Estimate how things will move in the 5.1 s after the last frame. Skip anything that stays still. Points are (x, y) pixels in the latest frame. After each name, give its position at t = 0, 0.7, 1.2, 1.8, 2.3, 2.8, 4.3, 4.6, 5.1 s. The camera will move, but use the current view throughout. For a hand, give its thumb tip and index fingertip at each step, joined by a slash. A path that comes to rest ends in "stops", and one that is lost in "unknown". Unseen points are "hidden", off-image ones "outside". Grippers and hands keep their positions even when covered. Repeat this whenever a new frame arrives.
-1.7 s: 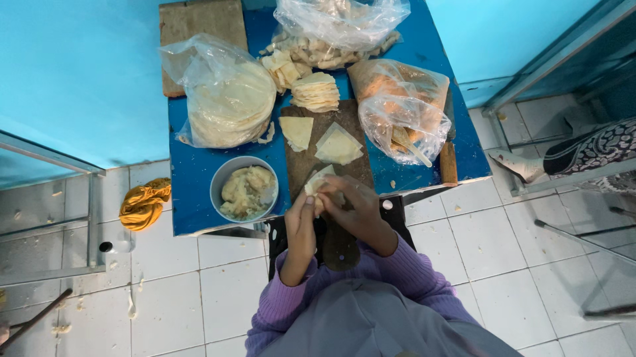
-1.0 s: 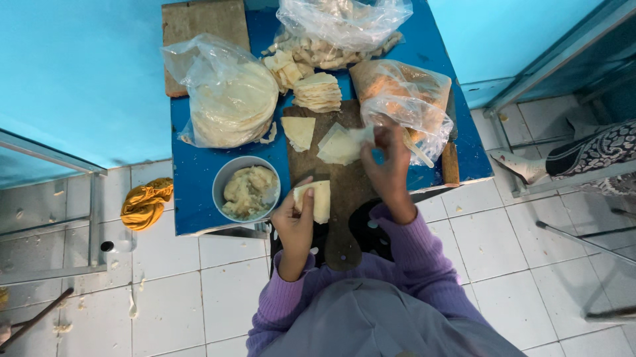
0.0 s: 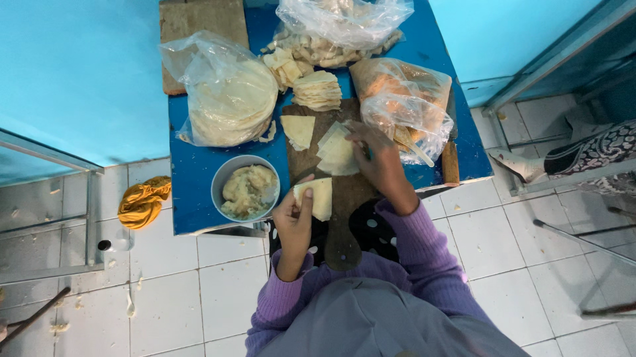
thin pastry wrapper: hidden hidden (337, 183) (338, 156) (339, 158) (340, 157) hidden hidden hidden
thin pastry wrapper: hidden hidden hidden hidden hidden (325, 181) (341, 165) (342, 164) hidden
left hand: (310, 192)/(311, 178) (300, 196)/(305, 171) (318, 198)/(306, 171) (304, 197)/(296, 170) (302, 197)/(295, 169) (316, 197)/(308, 173) (301, 195)/(300, 172) (308, 203)/(306, 172) (316, 199)/(300, 170)
right hand: (355, 145)/(351, 132) (326, 192)/(329, 166) (339, 184)/(338, 158) (348, 171)/(349, 150) (341, 181)/(348, 158) (330, 193)/(336, 175) (342, 190)/(345, 170) (325, 205)/(330, 184) (352, 179)/(357, 155)

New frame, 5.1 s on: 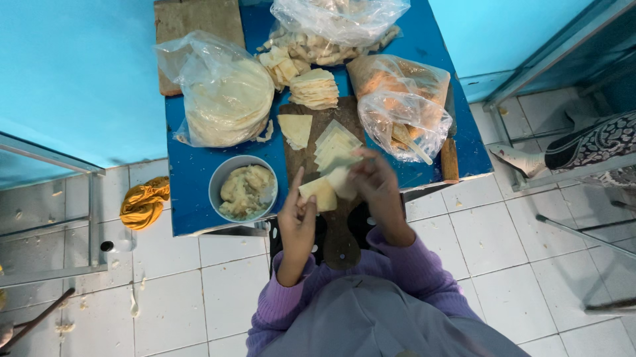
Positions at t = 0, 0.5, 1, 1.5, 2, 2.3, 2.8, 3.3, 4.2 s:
small stack of triangular pastry wrappers: (318, 193) (310, 190) (316, 185) (328, 185) (321, 186) (328, 193) (316, 195) (311, 194) (343, 199)
thin pastry wrapper: (342, 180) (338, 165) (342, 166) (342, 166) hidden hidden hidden hidden hidden
left hand: (315, 198)/(298, 169) (304, 197)/(288, 170) (303, 199)/(295, 170) (324, 200)/(300, 170) (322, 195)/(304, 194) (333, 201)/(326, 197) (309, 192)/(308, 193) (306, 194)/(303, 192) (337, 202)/(331, 183)
right hand: (350, 177)/(356, 153) (344, 180)/(344, 166) (331, 203)/(339, 185) (333, 197)/(340, 176) (335, 202)/(341, 169) (338, 201)/(344, 172) (359, 162)/(356, 153) (350, 189)/(347, 181) (353, 198)/(343, 162)

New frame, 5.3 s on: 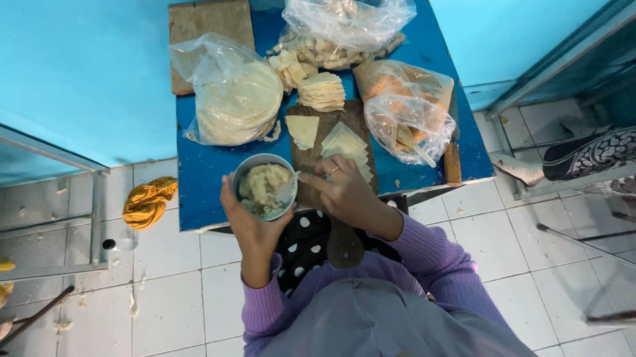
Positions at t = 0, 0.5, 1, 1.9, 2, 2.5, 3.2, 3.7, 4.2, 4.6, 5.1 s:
left hand: (293, 203)/(225, 180) (299, 207)/(259, 199) (300, 206)/(261, 197) (302, 207)/(255, 194) (302, 206)/(254, 194) (303, 208)/(261, 193) (338, 211)/(330, 190) (342, 204)/(339, 184) (342, 202)/(339, 184) (339, 197)/(339, 184) (339, 198)/(339, 184)
right hand: (323, 191)/(301, 175) (318, 197)/(301, 180) (317, 208)/(299, 196) (324, 211)/(296, 197) (326, 213)/(299, 199) (322, 214)/(300, 199) (364, 180)/(349, 168) (357, 191)/(360, 159) (359, 197)/(346, 170) (360, 183)/(344, 159) (354, 162)/(343, 142)

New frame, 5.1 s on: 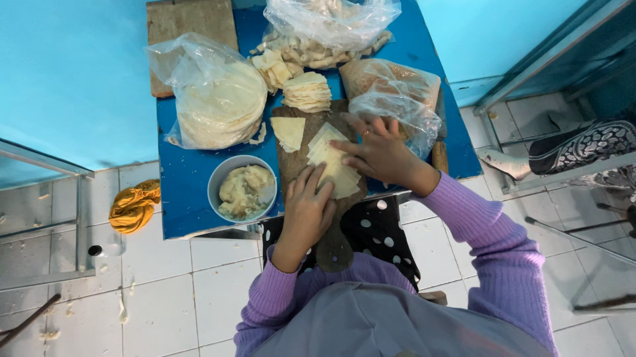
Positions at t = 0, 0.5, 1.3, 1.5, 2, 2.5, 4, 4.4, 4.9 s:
translucent plastic spoon: (406, 151) (406, 151) (406, 151) (406, 151) (407, 150) (408, 149) (413, 160) (346, 191) (343, 187)
thin pastry wrapper: (341, 180) (341, 180) (341, 180) (341, 180) (341, 180) (341, 180) (334, 196) stops
left hand: (330, 200)/(329, 187) (330, 202)/(329, 187) (276, 198)/(193, 186) (277, 199)/(193, 188) (290, 209)/(260, 201) (325, 193)/(316, 191) (310, 203)/(306, 189) (309, 202)/(300, 187) (310, 201)/(300, 186)
right hand: (344, 163)/(333, 143) (340, 147)/(332, 125) (288, 209)/(270, 195) (291, 192)/(278, 192) (391, 162)/(394, 146) (403, 150)/(414, 134) (432, 164)/(448, 158) (370, 190)/(379, 183) (371, 191)/(379, 186)

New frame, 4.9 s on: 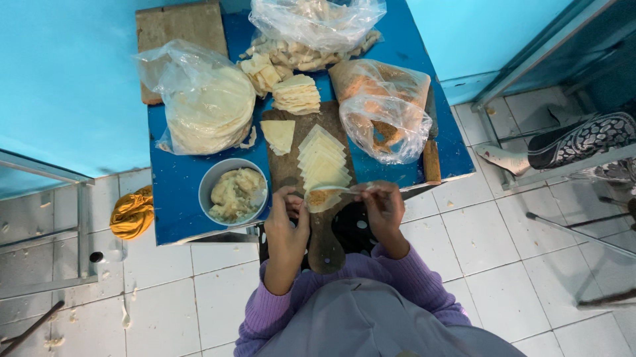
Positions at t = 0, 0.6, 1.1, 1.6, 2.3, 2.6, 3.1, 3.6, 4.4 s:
translucent plastic spoon: (336, 188) (403, 146) (395, 150) stops
thin pastry wrapper: (321, 199) (325, 197) (326, 198) (316, 198) (315, 197) (315, 196) (313, 194) (311, 186) (316, 187)
left hand: (303, 203)/(293, 189) (311, 203)/(303, 191) (315, 206)/(318, 198) (315, 206)/(314, 194) (315, 209)/(317, 197) (312, 203)/(315, 196) (313, 205)/(313, 197) (309, 195)/(311, 191) (310, 188)/(309, 183)
right hand: (365, 191)/(372, 186) (407, 154)/(418, 139) (337, 201)/(347, 170) (324, 206)/(330, 179) (327, 206)/(324, 180) (327, 201)/(322, 174) (325, 201)/(316, 175) (322, 193)/(314, 166) (324, 184)/(307, 168)

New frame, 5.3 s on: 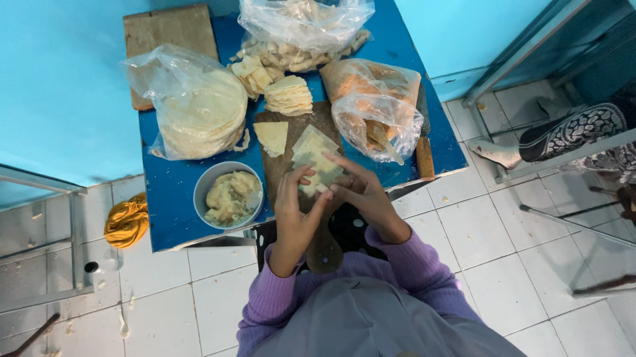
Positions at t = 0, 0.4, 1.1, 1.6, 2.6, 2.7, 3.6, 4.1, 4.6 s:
translucent plastic spoon: (389, 148) (389, 148) (388, 144) (391, 143) (361, 173) (343, 183) (360, 170) (385, 149) (385, 149)
thin pastry wrapper: (322, 188) (349, 77) hidden hidden hidden hidden hidden hidden hidden
thin pastry wrapper: (320, 177) (320, 177) (320, 177) (320, 177) (317, 193) (316, 195) (316, 199) stops
left hand: (328, 192)/(308, 167) (319, 191)/(300, 170) (310, 186)/(300, 182) (307, 183)/(299, 179) (304, 199)/(298, 189) (303, 203)/(297, 193) (300, 202)/(296, 194) (304, 203)/(303, 196) (308, 208)/(311, 196)
right hand: (332, 189)/(330, 154) (365, 87)/(372, 68) (384, 150)/(388, 135) (390, 145)/(400, 133) (383, 177)/(390, 164) (363, 183)/(367, 172) (382, 174)/(391, 161) (346, 183)/(352, 170) (332, 198)/(347, 162)

